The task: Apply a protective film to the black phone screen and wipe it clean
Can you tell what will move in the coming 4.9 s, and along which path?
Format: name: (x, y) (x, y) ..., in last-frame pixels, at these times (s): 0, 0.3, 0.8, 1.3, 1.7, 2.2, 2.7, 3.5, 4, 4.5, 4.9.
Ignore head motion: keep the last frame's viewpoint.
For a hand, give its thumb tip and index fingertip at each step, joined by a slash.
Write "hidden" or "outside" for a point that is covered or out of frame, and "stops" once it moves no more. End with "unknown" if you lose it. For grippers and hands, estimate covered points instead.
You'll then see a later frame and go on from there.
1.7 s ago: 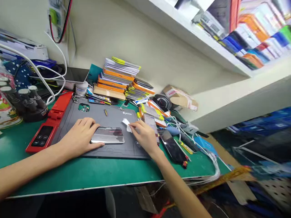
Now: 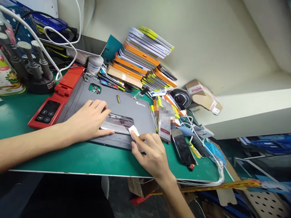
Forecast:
white cleaning wipe: (133, 130) (131, 122) (121, 116) (127, 123) (119, 117) (120, 117) (110, 116) (131, 125) (121, 126) (110, 129) (101, 123)
left hand: (113, 131)/(108, 112) (113, 131)/(109, 111) (111, 131)/(106, 103) (113, 132)/(108, 104) (113, 131)/(108, 103) (113, 130)/(107, 105) (115, 132)/(116, 102) (103, 92)/(113, 99) stops
right hand: (134, 140)/(128, 129) (132, 130)/(127, 124) (118, 126)/(114, 117) (129, 134)/(122, 124) (122, 126)/(115, 118) (123, 125)/(116, 119) (113, 126)/(106, 118) (136, 140)/(131, 127) (122, 142)/(117, 125) (111, 146)/(106, 129) (108, 137)/(100, 125)

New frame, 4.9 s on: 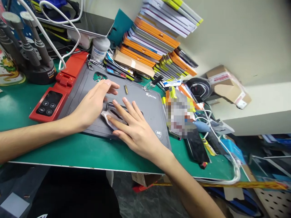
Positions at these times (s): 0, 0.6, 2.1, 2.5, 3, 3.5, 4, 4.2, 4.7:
white cleaning wipe: (107, 117) (122, 108) (145, 115) (150, 113) (155, 111) stops
left hand: (108, 80)/(119, 90) (115, 91)/(120, 90) unknown
right hand: (114, 132)/(106, 118) (127, 115)/(118, 107) (159, 117)/(155, 120) unknown

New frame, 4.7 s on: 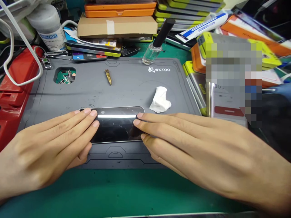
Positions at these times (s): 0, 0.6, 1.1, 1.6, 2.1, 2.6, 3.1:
clear protective film: (114, 125) (115, 125) (114, 125) (112, 125) stops
left hand: (78, 144)/(100, 130) (80, 144)/(98, 128) (86, 147)/(101, 126) (88, 148)/(96, 119) (88, 146)/(95, 118) unknown
right hand: (152, 144)/(143, 145) (152, 145)/(145, 146) (154, 146)/(144, 147) (157, 144)/(149, 150) (156, 144)/(146, 145) (151, 138)/(151, 144) (136, 140)/(131, 96)

